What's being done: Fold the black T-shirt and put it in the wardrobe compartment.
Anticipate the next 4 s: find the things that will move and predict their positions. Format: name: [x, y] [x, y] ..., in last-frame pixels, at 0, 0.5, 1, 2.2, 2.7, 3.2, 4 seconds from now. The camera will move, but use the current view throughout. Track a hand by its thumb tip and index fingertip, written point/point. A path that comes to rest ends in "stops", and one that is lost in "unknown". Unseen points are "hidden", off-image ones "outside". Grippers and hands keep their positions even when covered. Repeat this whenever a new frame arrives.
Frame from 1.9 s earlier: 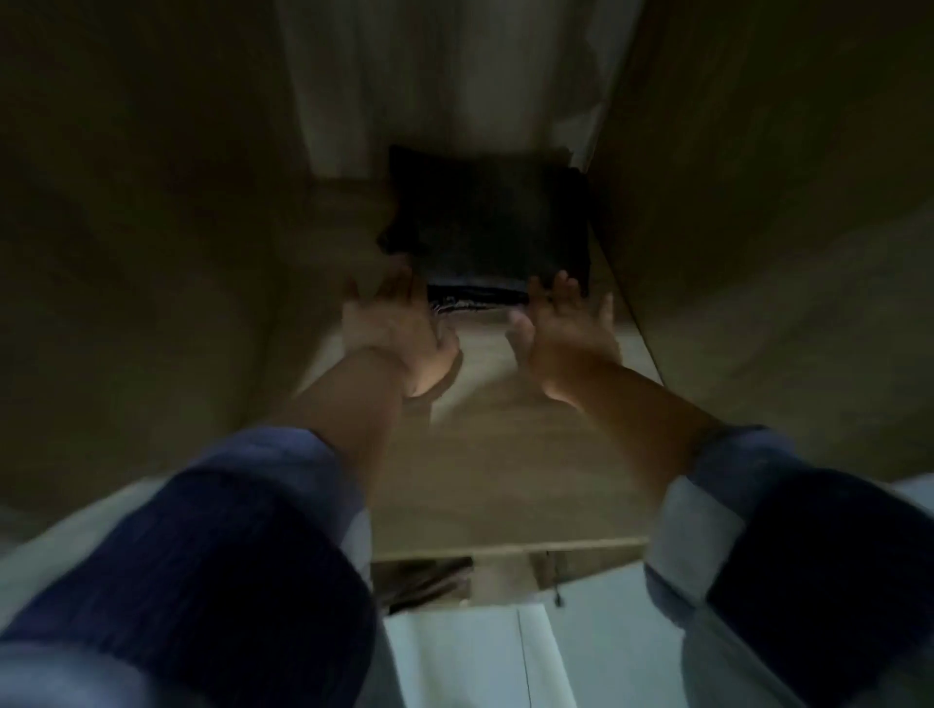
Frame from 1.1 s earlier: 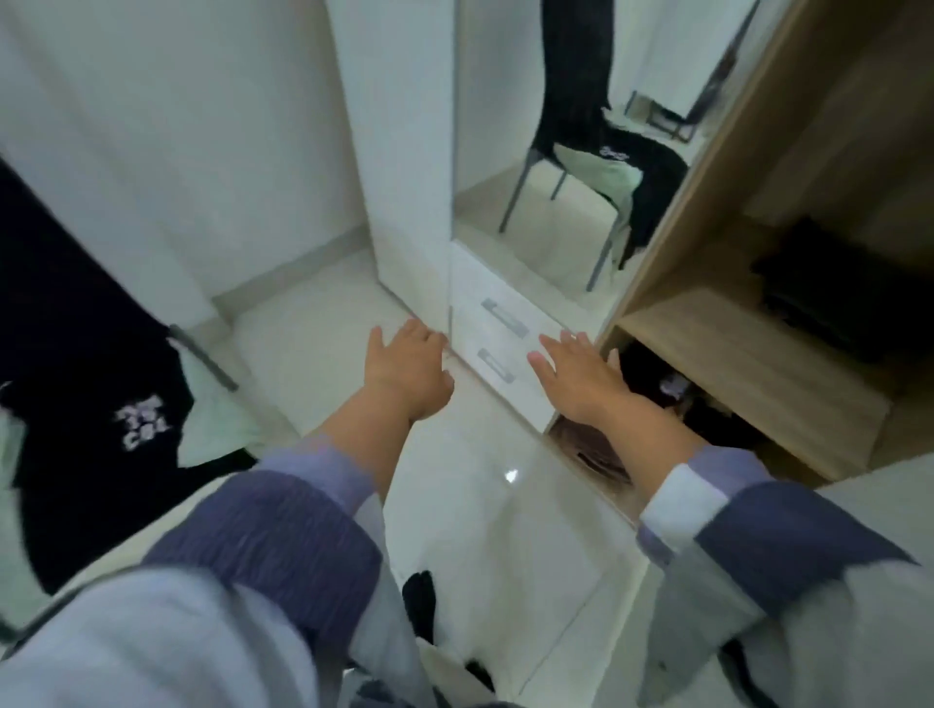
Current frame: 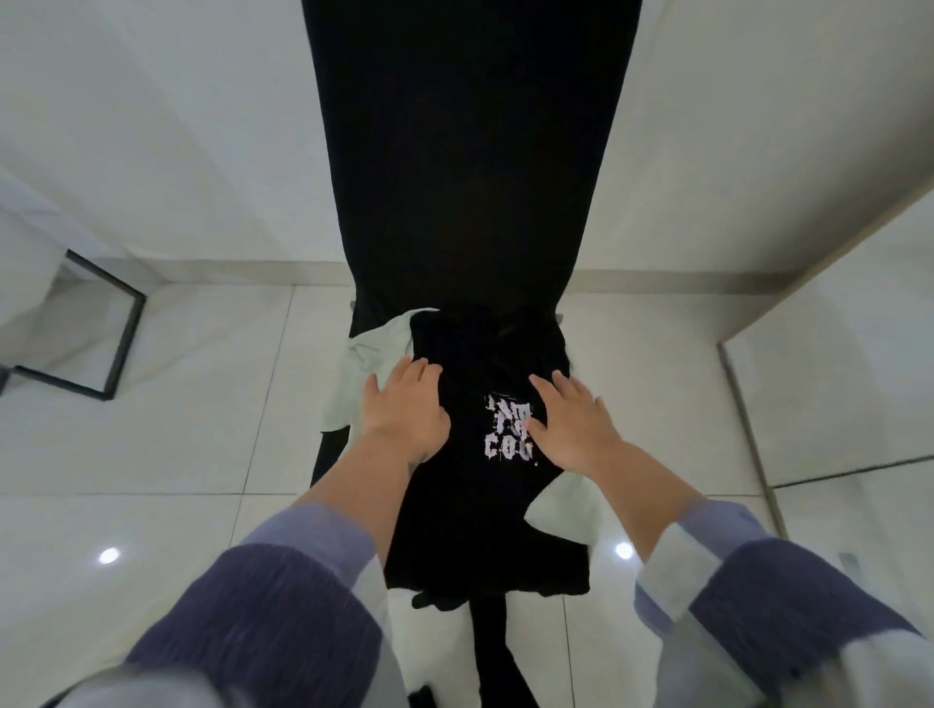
left hand: [440, 400]/[437, 354] [458, 337]/[455, 293] [441, 307]/[442, 296] unknown
right hand: [527, 413]/[534, 368] [517, 339]/[514, 308] [548, 311]/[541, 301] unknown

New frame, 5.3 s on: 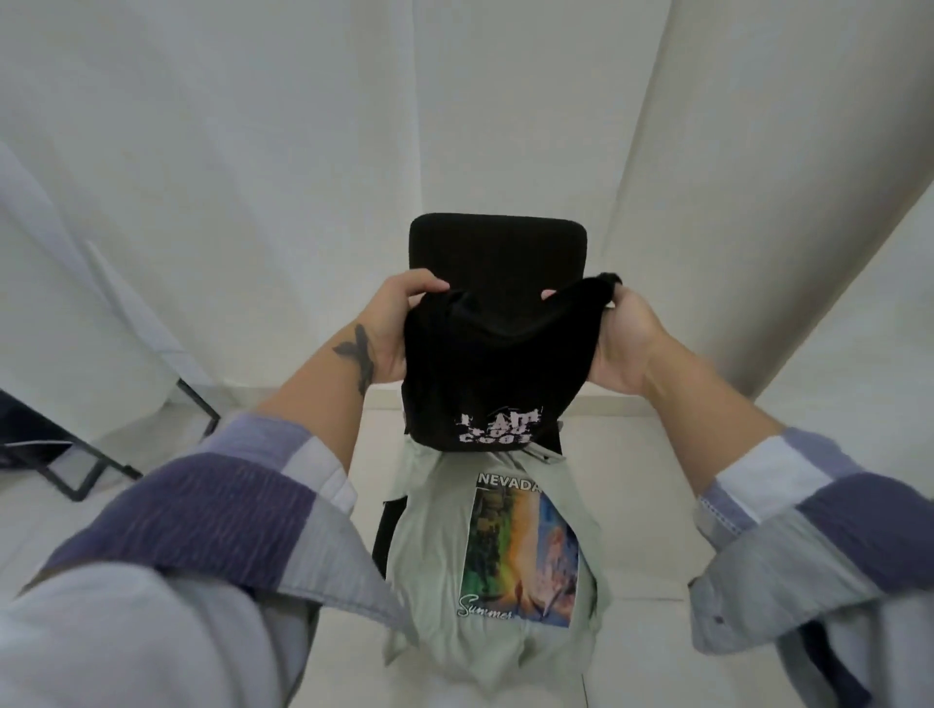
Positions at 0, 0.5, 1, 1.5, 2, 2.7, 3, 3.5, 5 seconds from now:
black T-shirt with white lettering: [493, 387] [508, 618] [487, 552] [487, 540] [484, 529] [488, 531] [514, 544] [751, 538] outside
left hand: [453, 293]/[466, 315] [488, 607]/[493, 627] [445, 478]/[463, 493] [433, 450]/[435, 447] [435, 450]/[429, 443] [447, 497]/[435, 500] [450, 539]/[454, 555] [580, 556]/[544, 575] outside
right hand: [599, 283]/[541, 297] [592, 573]/[551, 583] [537, 485]/[524, 500] [539, 454]/[539, 458] [464, 462]/[467, 440] [465, 455]/[464, 445] [497, 482]/[497, 462] [889, 416]/[866, 411] unknown

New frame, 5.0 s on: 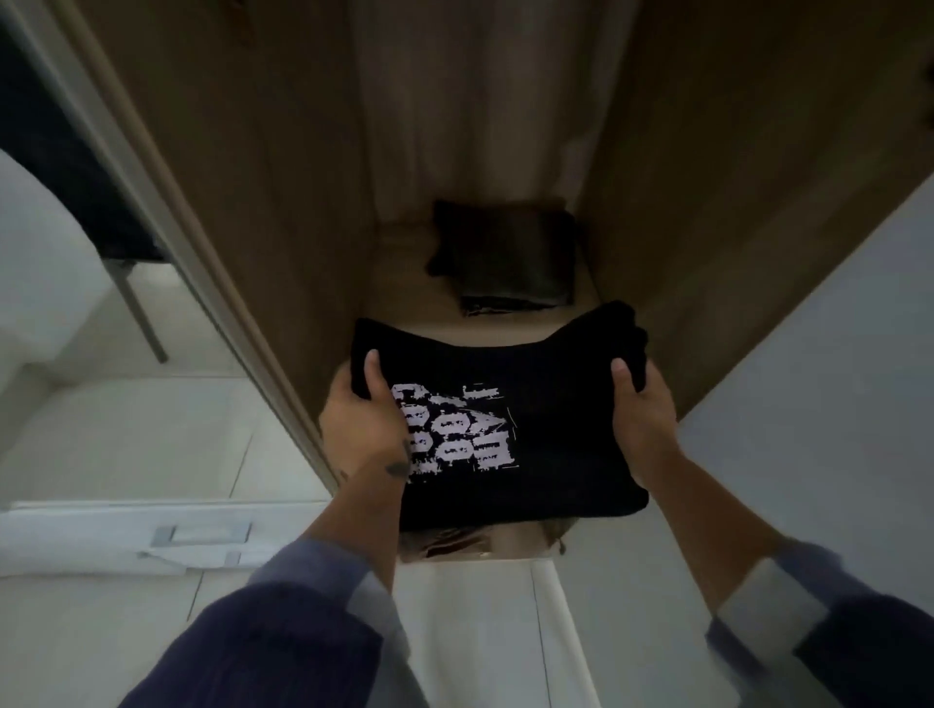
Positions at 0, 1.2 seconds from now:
black T-shirt with white lettering: [504, 426] [485, 382]
left hand: [360, 349]/[359, 356] [440, 408]/[418, 366]
right hand: [619, 352]/[624, 340] [515, 416]/[532, 373]

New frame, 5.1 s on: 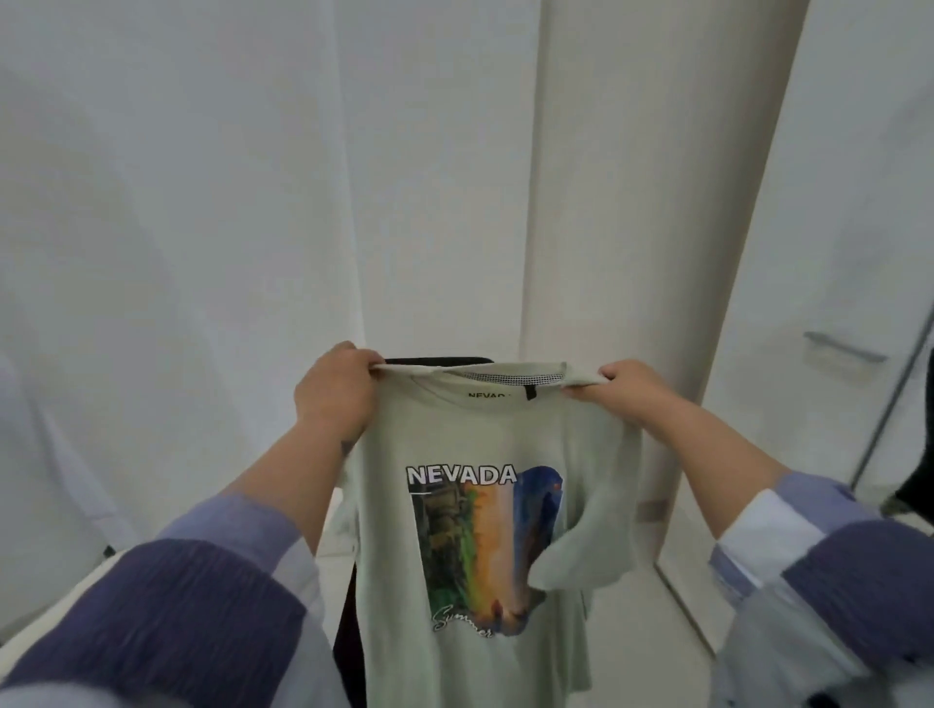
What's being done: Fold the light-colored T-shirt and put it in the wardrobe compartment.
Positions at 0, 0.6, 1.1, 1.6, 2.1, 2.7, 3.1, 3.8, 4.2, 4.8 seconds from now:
light green Nevada T-shirt: [482, 533] [473, 542] [430, 526] [426, 508] [392, 418] [422, 591] outside [426, 680] [430, 688] [432, 693]
left hand: [361, 365]/[384, 359] [349, 329]/[336, 341] [325, 312]/[315, 319] [330, 335]/[334, 350] [352, 292]/[355, 300] [384, 530]/[387, 542] [393, 707]/outside [378, 586]/[389, 586] [365, 598]/[373, 596] [381, 594]/[384, 597]
right hand: [562, 386]/[592, 396] [588, 349]/[567, 358] [533, 327]/[526, 332] [478, 319]/[446, 346] [457, 293]/[435, 307] [481, 502]/[455, 523] [508, 661]/[485, 680] [468, 572]/[462, 576] [467, 580]/[470, 582] [403, 613]/[413, 604]

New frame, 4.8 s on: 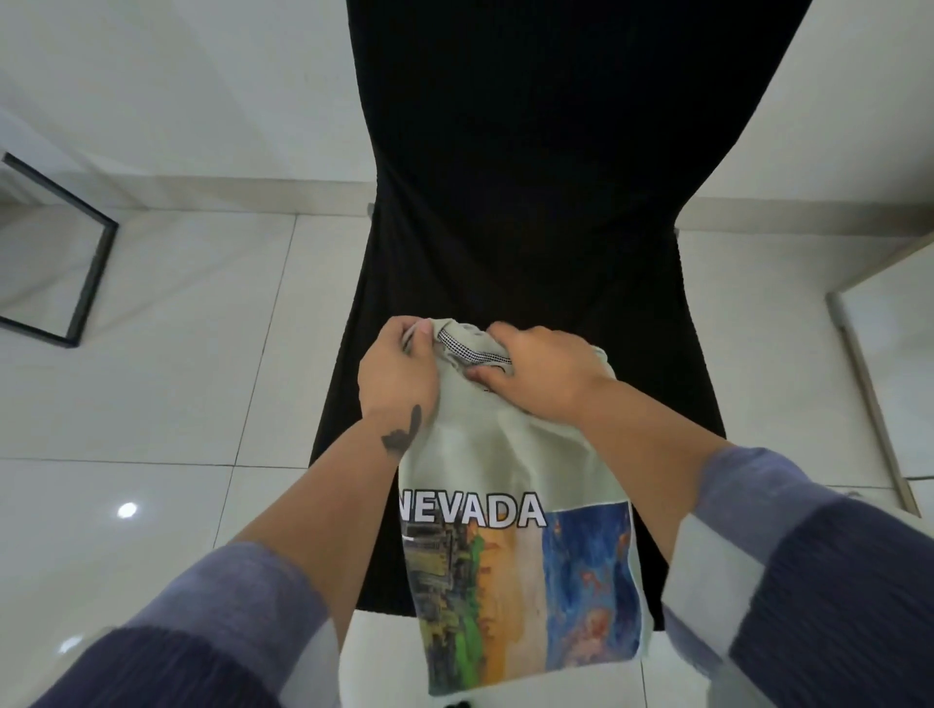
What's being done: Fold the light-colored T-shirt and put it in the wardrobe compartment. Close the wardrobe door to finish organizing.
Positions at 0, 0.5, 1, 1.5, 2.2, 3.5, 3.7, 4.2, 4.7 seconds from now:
light green Nevada T-shirt: [518, 504] [598, 523] hidden hidden hidden hidden hidden hidden hidden
left hand: [420, 319]/[428, 323] [446, 392]/[456, 411] unknown
right hand: [467, 362]/[488, 342] [538, 325]/[532, 337] unknown

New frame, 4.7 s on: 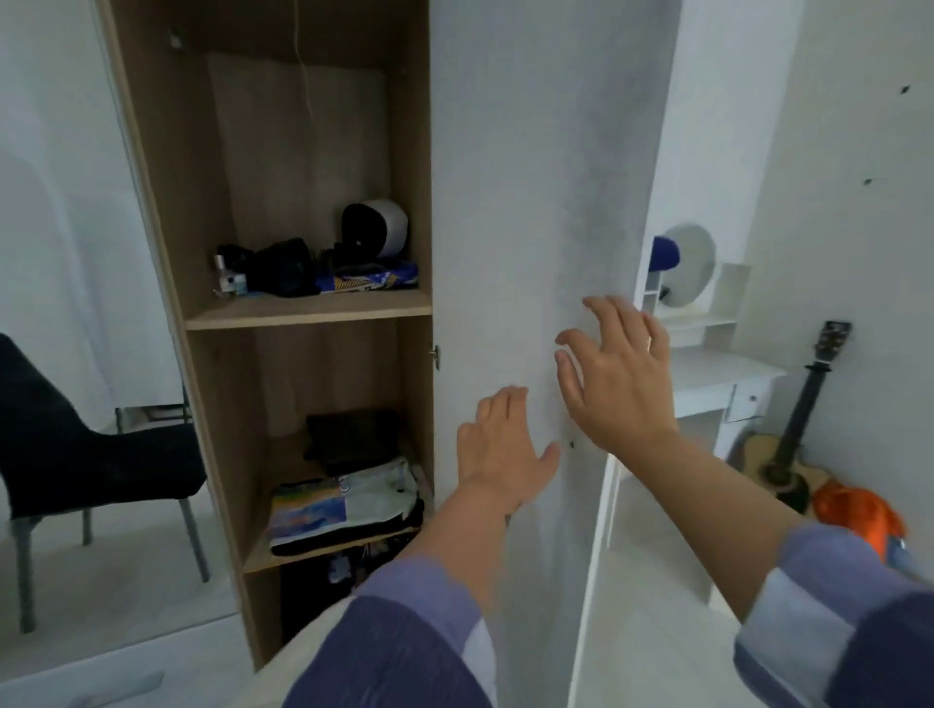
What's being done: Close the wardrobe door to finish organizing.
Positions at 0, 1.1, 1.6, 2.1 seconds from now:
white wardrobe door: [540, 321] [374, 339] [316, 303] [315, 309]
left hand: [558, 431]/[519, 378] [338, 463]/[307, 366] [204, 412]/[168, 331] [200, 373]/[167, 318]
right hand: [567, 351]/[571, 342] [337, 394]/[344, 328] [236, 387]/[231, 313] [231, 377]/[229, 306]

